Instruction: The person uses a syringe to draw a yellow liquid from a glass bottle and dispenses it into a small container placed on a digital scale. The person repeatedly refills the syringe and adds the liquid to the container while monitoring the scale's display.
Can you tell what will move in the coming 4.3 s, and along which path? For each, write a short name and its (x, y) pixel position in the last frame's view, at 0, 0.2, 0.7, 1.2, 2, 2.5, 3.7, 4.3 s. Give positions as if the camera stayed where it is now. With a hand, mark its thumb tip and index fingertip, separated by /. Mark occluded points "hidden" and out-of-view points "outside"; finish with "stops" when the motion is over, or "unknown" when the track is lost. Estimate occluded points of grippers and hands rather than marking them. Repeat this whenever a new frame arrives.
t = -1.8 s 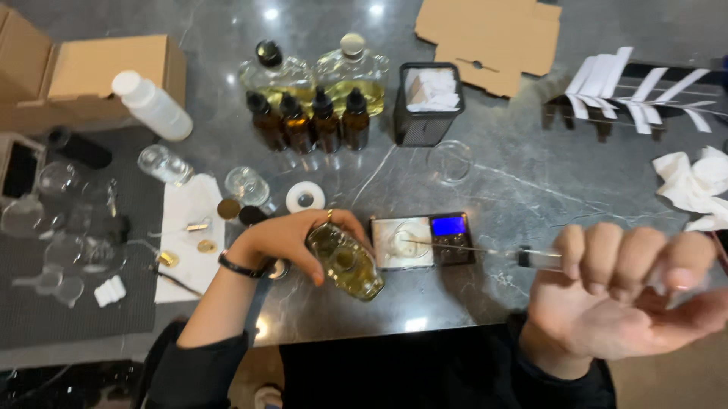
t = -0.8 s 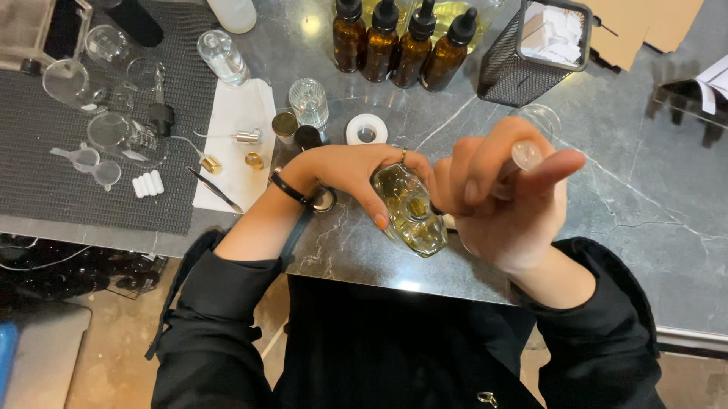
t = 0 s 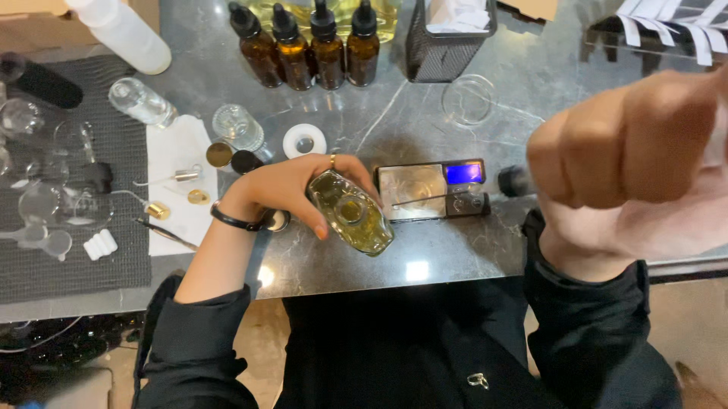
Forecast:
clear plastic syringe with long needle: (552, 174) (599, 129) (554, 104) (558, 108) (379, 198) (489, 183) (544, 141) (440, 195)
left hand: (327, 231)/(374, 193) (326, 232)/(371, 194) (329, 233)/(370, 193) (326, 234)/(369, 193) (324, 239)/(359, 200) (323, 243)/(366, 196) stops
right hand: outside/(697, 186) outside/(666, 120) (613, 18)/(553, 97) outside/(624, 74) (429, 162)/(369, 210) (708, 162)/(563, 179) outside/(627, 108) (612, 172)/(517, 191)

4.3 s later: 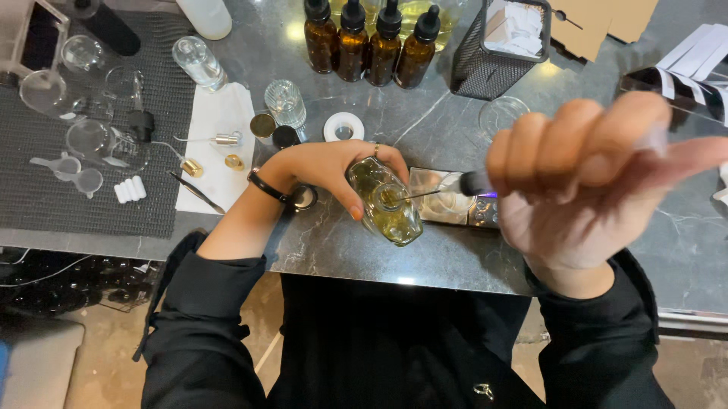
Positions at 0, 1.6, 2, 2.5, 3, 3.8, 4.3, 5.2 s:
clear plastic syringe with long needle: (523, 173) hidden (565, 154) (603, 163) (502, 172) (471, 169) (568, 175) (609, 127)

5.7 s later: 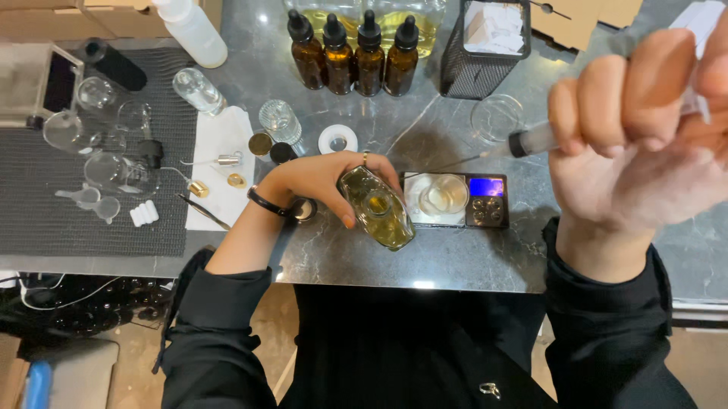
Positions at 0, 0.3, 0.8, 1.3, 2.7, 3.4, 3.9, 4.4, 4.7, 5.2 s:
clear plastic syringe with long needle: (563, 133) (495, 162) (418, 174) (406, 190) (524, 153) (554, 161) (427, 189) (429, 180) (466, 184) (587, 147)
right hand: outside/(671, 115) (682, 113)/(575, 156) (513, 134)/(437, 186) (516, 162)/(441, 187) (596, 68)/(548, 143) outside/(669, 154) (528, 152)/(446, 195) (531, 139)/(441, 180) (641, 144)/(525, 189) outside/(691, 133)

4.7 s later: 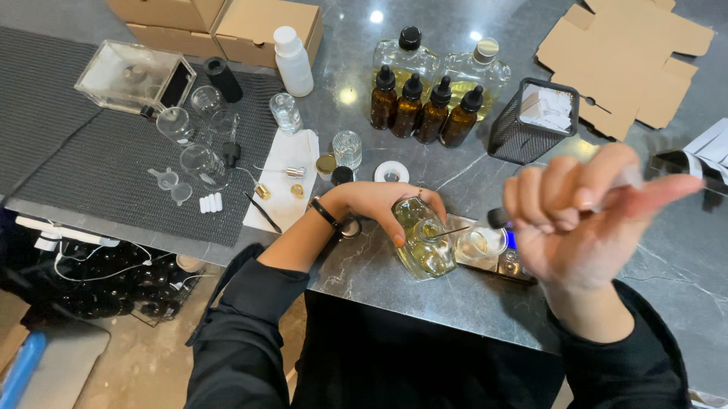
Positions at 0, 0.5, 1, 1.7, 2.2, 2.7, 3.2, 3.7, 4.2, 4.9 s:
clear plastic syringe with long needle: (538, 208) (632, 204) (591, 186) (588, 208) (507, 206) (509, 208) (664, 206) (612, 190) (624, 215) (496, 218)
right hand: (685, 192)/(587, 219) outside/(721, 206) (645, 130)/(602, 169) outside/(660, 218) (572, 194)/(503, 219) (590, 193)/(512, 218) outside (650, 138)/(605, 185) outside/(720, 223) (559, 202)/(488, 235)

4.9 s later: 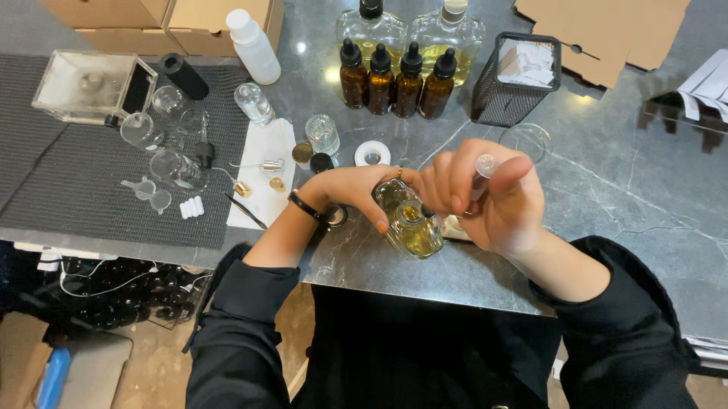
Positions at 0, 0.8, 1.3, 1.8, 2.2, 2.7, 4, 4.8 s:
clear plastic syringe with long needle: (461, 191) (489, 203) (640, 186) (612, 160) (588, 164) (541, 196) (612, 189) (588, 152)
right hand: (520, 166)/(458, 209) (603, 182)/(505, 227) outside (723, 82)/(636, 131) (686, 99)/(613, 130) (721, 176)/(610, 199) outside/(711, 189) (656, 81)/(579, 109)

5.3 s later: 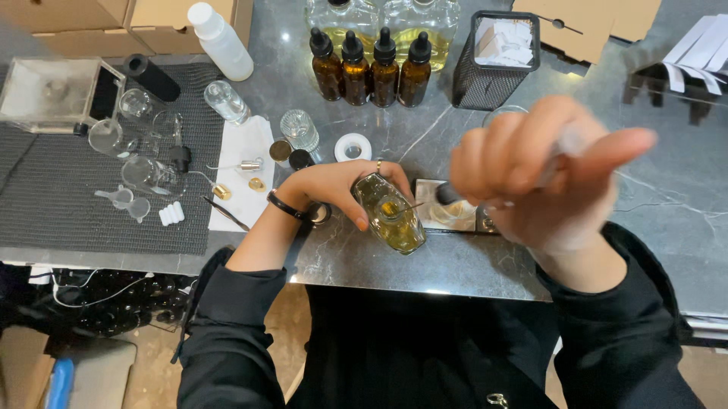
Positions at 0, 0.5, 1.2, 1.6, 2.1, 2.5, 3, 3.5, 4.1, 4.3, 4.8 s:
clear plastic syringe with long needle: (495, 175) (432, 198) (507, 204) (602, 154) (542, 152) (579, 143) (441, 188) (438, 185) (568, 206) (611, 198) (583, 137)
left hand: (364, 230)/(406, 199) (368, 225)/(406, 189) (364, 230)/(406, 199) (363, 232)/(405, 199) (363, 231)/(405, 200) (364, 230)/(406, 201) (362, 230)/(398, 197) (359, 228)/(391, 195) (369, 227)/(410, 197) stops
right hand: (626, 150)/(521, 185) (491, 173)/(418, 218) (649, 180)/(517, 204) outside/(691, 122) (572, 83)/(519, 113) outside/(649, 97) (473, 185)/(412, 193) (470, 172)/(407, 202) outside/(535, 220) outside/(655, 232) (651, 57)/(583, 118)

